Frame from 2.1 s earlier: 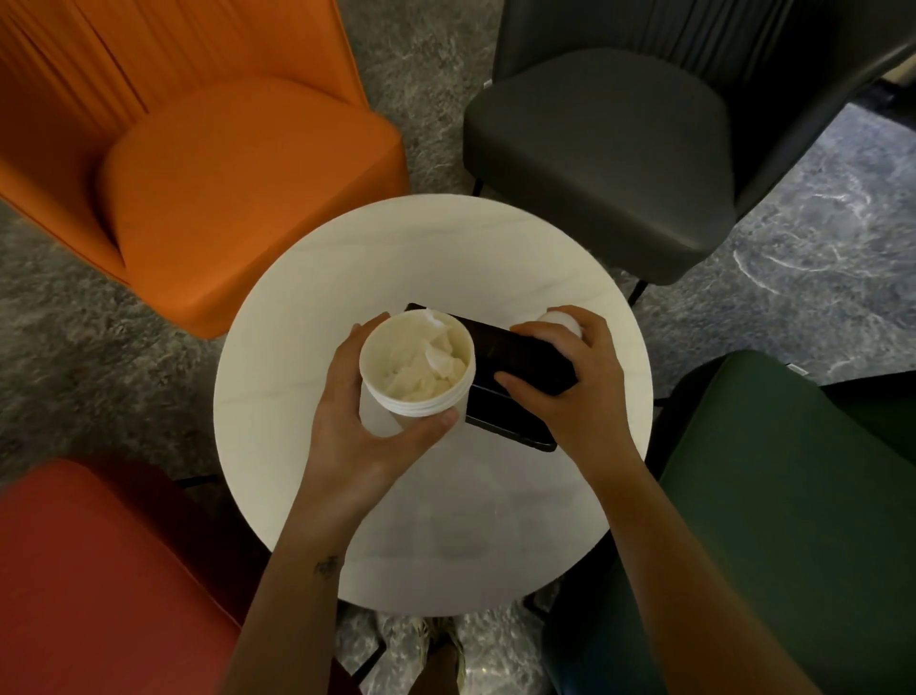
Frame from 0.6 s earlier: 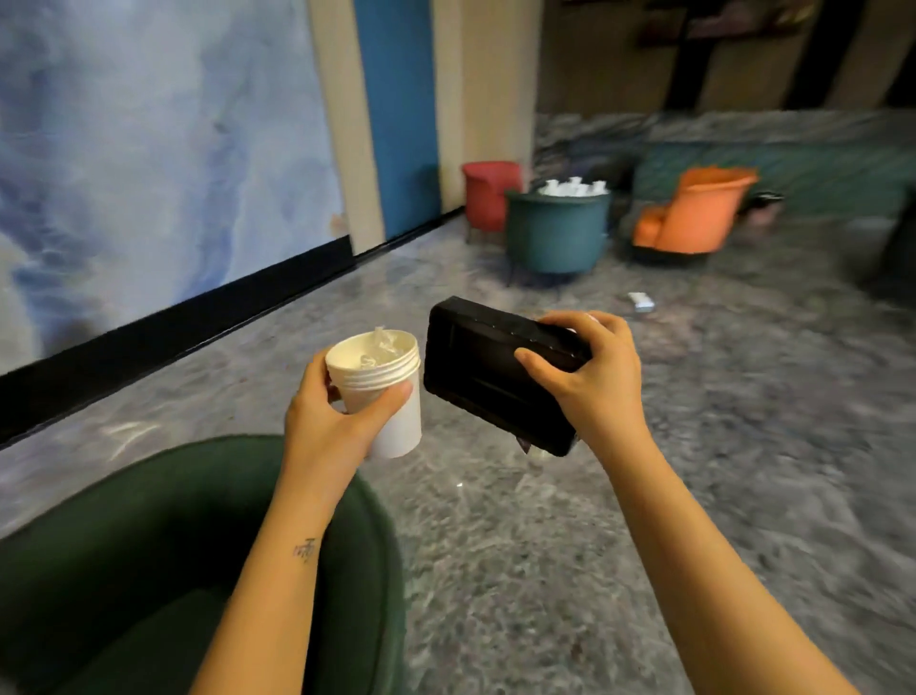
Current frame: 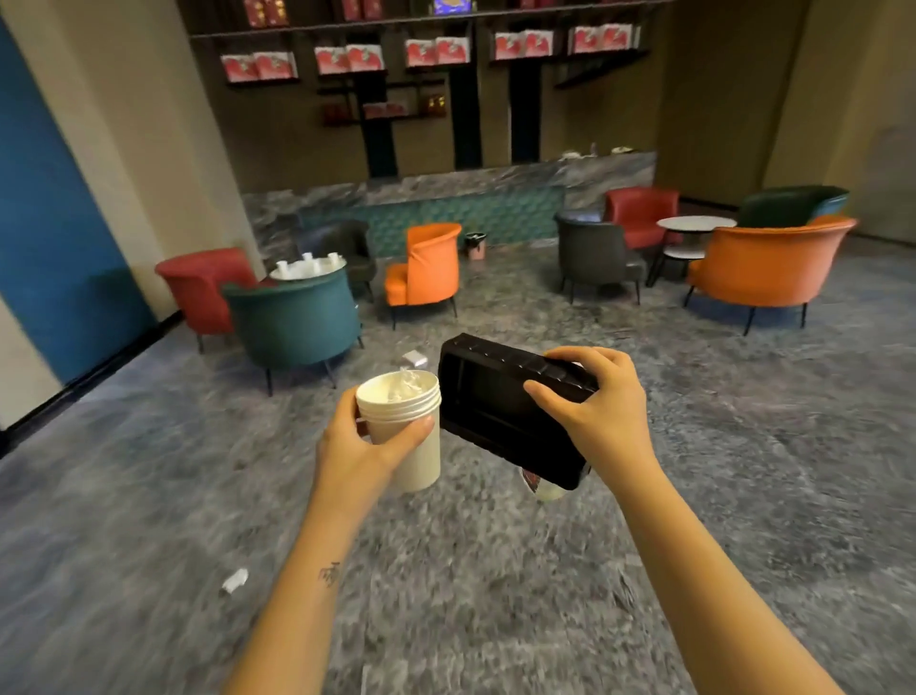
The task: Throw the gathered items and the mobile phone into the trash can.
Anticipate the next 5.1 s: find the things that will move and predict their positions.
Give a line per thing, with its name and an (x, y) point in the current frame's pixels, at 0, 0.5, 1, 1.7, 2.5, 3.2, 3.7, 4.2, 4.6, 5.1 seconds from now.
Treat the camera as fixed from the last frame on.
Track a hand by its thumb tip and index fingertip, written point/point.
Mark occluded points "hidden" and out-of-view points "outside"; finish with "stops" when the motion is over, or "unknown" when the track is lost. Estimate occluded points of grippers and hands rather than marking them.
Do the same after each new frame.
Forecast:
stack of white paper cups stuffed with tissue: (402, 427) (478, 278) (476, 229) (496, 196) (500, 176) (496, 174) (484, 175) (476, 188) (471, 210) (470, 227)
black plastic tray: (512, 408) (525, 285) (505, 233) (514, 202) (515, 179) (507, 175) (495, 176) (485, 189) (477, 209) (473, 226)
left hand: (427, 418)/(387, 380) (488, 277)/(473, 260) (484, 226)/(471, 221) (501, 197)/(494, 190) (504, 176)/(499, 172) (499, 175)/(495, 170) (488, 176)/(483, 172) (479, 189)/(475, 187) (473, 212)/(469, 209) (473, 227)/(467, 228)
right hand: (525, 388)/(541, 356) (530, 276)/(539, 262) (508, 228)/(513, 219) (516, 198)/(519, 193) (516, 176)/(518, 173) (508, 173)/(510, 170) (497, 174)/(498, 172) (487, 188)/(489, 186) (478, 209)/(480, 207) (474, 226)/(476, 225)

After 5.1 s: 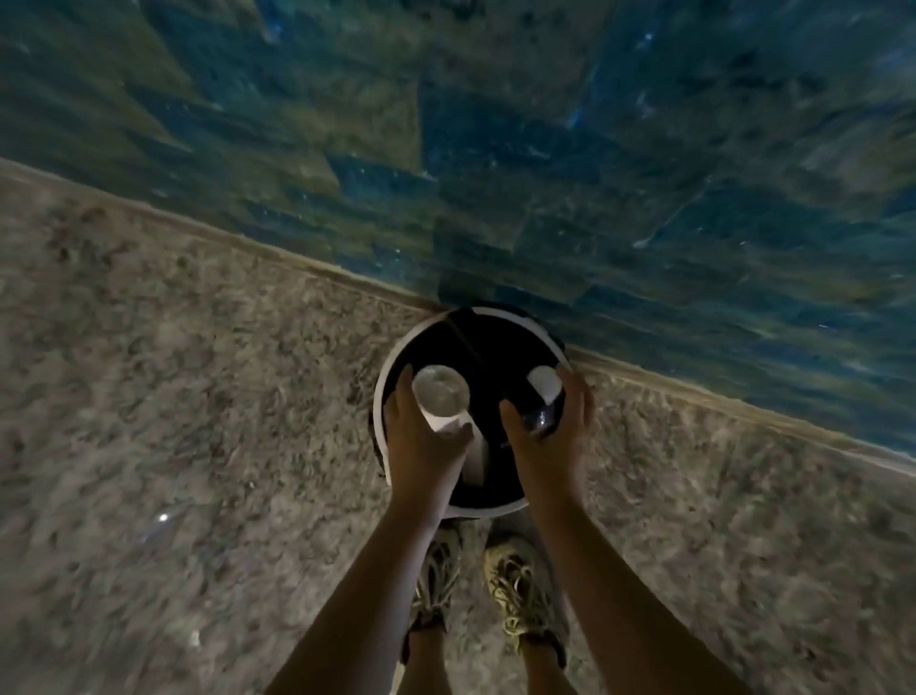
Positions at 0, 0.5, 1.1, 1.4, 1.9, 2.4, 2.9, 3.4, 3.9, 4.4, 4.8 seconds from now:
left hand: (471, 415)/(412, 362) (353, 316)/(344, 268) unknown
right hand: (504, 400)/(553, 365) (457, 246)/(441, 191) unknown

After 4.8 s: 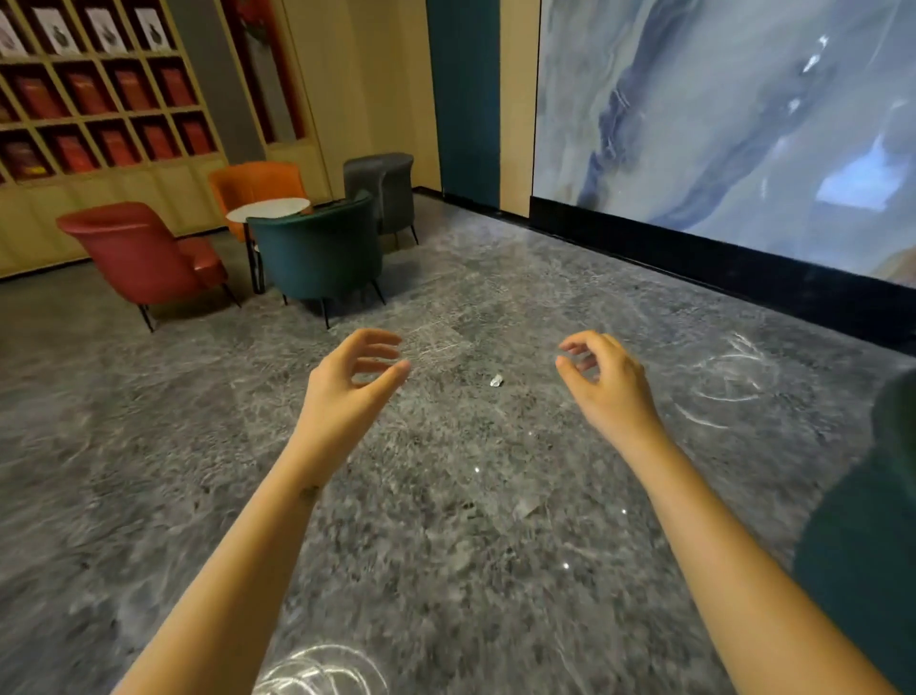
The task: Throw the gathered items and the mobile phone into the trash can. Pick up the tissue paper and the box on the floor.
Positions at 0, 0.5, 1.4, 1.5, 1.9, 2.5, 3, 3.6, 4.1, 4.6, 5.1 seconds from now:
crushed white paper cup: (497, 381) (497, 381) (497, 381) (497, 381) (497, 381) (495, 382) (501, 326) (528, 219) (617, 224) (684, 312) outside
left hand: (411, 358)/(405, 339) (425, 227)/(424, 221) (489, 255)/(490, 253) (491, 272)/(492, 269) (492, 341)/(494, 338) (491, 371)/(493, 364) (502, 318)/(507, 321) (530, 212)/(536, 216) (618, 205)/(628, 214) (695, 289)/(684, 295) outside
right hand: (559, 357)/(560, 352) (492, 236)/(493, 234) (505, 260)/(508, 256) (506, 277)/(509, 273) (500, 350)/(502, 347) (492, 377)/(496, 375) (502, 323)/(508, 321) (531, 219)/(545, 216) (598, 246)/(615, 242) (614, 361)/(630, 363) (871, 682)/outside

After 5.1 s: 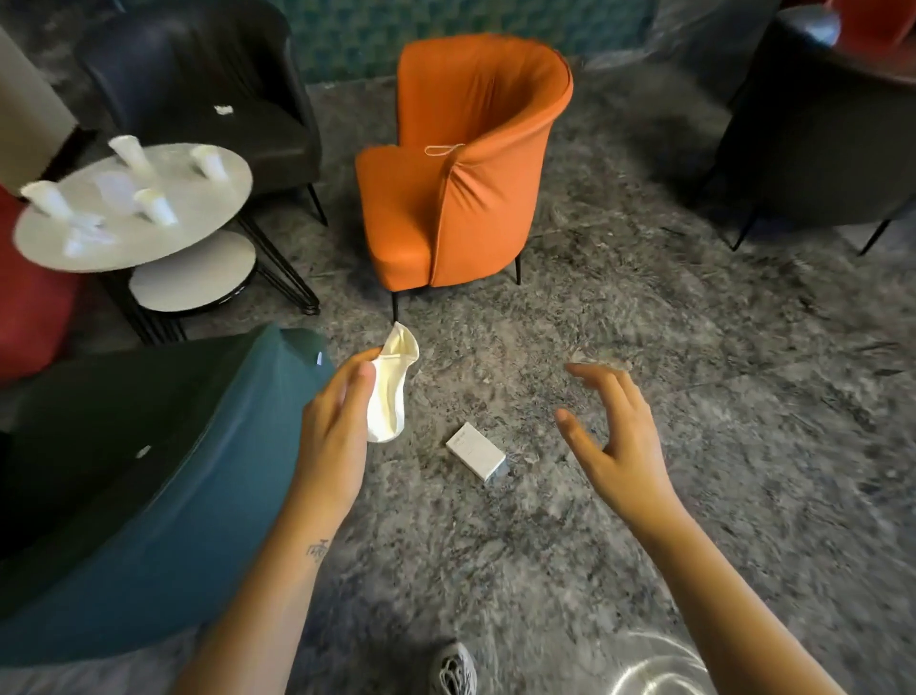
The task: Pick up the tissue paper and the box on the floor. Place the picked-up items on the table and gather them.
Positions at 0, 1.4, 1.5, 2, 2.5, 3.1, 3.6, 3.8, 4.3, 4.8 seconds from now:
crushed white paper cup: (389, 384) (444, 425) (443, 426) (436, 405) (428, 249) (231, 38) (91, 9) (77, 26) (136, 136) (137, 152)
white cardboard box with barcode: (477, 451) (472, 452) (472, 453) (471, 417) (482, 270) (320, 52) (193, 10) (173, 29) (200, 138) (202, 150)
left hand: (367, 363)/(399, 346) (440, 425)/(443, 418) (439, 425)/(442, 419) (432, 402)/(435, 396) (423, 247)/(429, 243) (221, 36)/(223, 24) (81, 11)/outside (70, 33)/(59, 18) (135, 130)/(132, 144) (136, 146)/(136, 162)
right hand: (557, 405)/(563, 366) (456, 450)/(458, 427) (454, 454)/(456, 429) (456, 417)/(458, 391) (458, 265)/(468, 231) (292, 50)/(298, 6) (166, 15)/outside (147, 34)/outside (182, 145)/(171, 125) (168, 156)/(157, 138)

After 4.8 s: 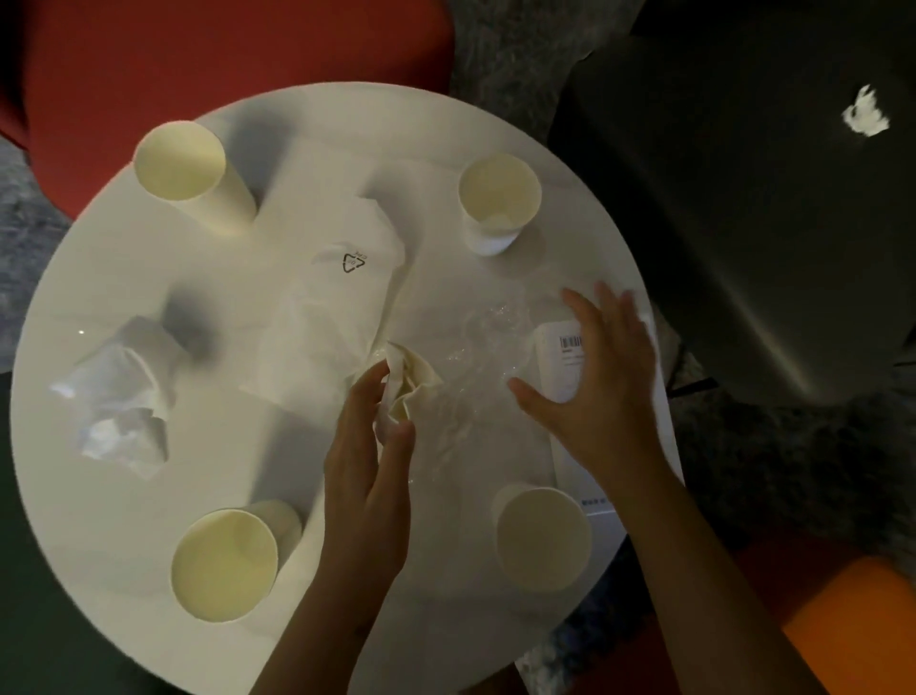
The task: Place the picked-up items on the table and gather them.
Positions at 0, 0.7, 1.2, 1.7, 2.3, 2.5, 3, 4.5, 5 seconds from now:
crushed white paper cup: (405, 385) (382, 418) (396, 401) (318, 390) (197, 576) (240, 552) (255, 564) stops
clear plastic wrapper: (477, 375) (452, 413) (410, 416) (311, 439) (98, 590) (219, 512) (122, 579) (184, 535) (191, 529)
left hand: (399, 413)/(395, 365) (384, 433)/(371, 387) (410, 412)/(382, 352) (245, 451)/(205, 380) (126, 659)/(135, 553) (149, 648)/(155, 560) (165, 602)/(120, 529) (185, 613)/(218, 552) (244, 618)/(243, 560)
right hand: (504, 377)/(565, 290) (454, 410)/(428, 377) (375, 462)/(345, 346) (277, 444)/(283, 348) (171, 628)/(146, 564) (210, 588)/(193, 530) (144, 598)/(156, 519) (229, 570)/(239, 537) (242, 502)/(231, 483)

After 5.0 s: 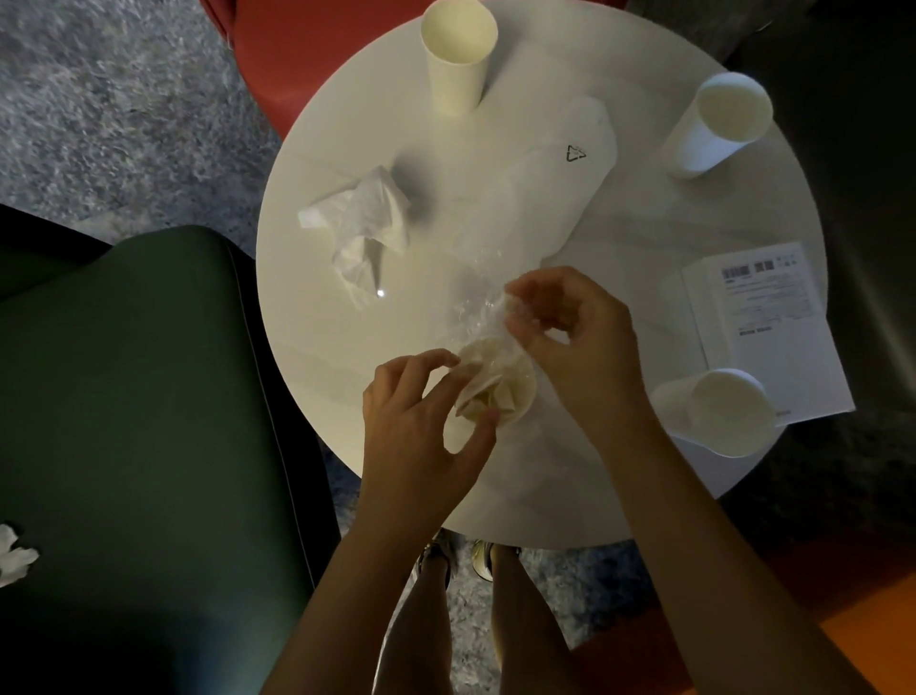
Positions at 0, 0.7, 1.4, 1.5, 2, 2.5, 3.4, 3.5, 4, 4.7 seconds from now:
clear plastic wrapper: (490, 308) (487, 391) hidden hidden hidden hidden hidden hidden hidden hidden
crumpled white tissue: (359, 229) (359, 229) (359, 229) (359, 229) (382, 219) (438, 208) (492, 325) (484, 345) (475, 352) (468, 353)
translucent white bag with recycling mark: (541, 191) (541, 191) (541, 191) (541, 191) (549, 197) (495, 178) (504, 316) (496, 336) (473, 337) (467, 342)
left hand: (492, 404)/(477, 369) (484, 406)/(478, 377) (403, 302)/(402, 275) (374, 280)/(359, 245) (406, 250)/(390, 204) (466, 198)/(470, 180) (471, 326)/(460, 318) (460, 353)/(453, 335) (495, 376)/(462, 354) (387, 385)/(396, 346)
right hand: (504, 311)/(506, 289) (488, 380)/(471, 378) (503, 242)/(494, 226) (485, 233)/(488, 195) (507, 238)/(560, 157) (483, 204)/(488, 182) (501, 322)/(534, 306) (497, 349)/(511, 324) (501, 357)/(498, 342) (514, 336)/(496, 336)

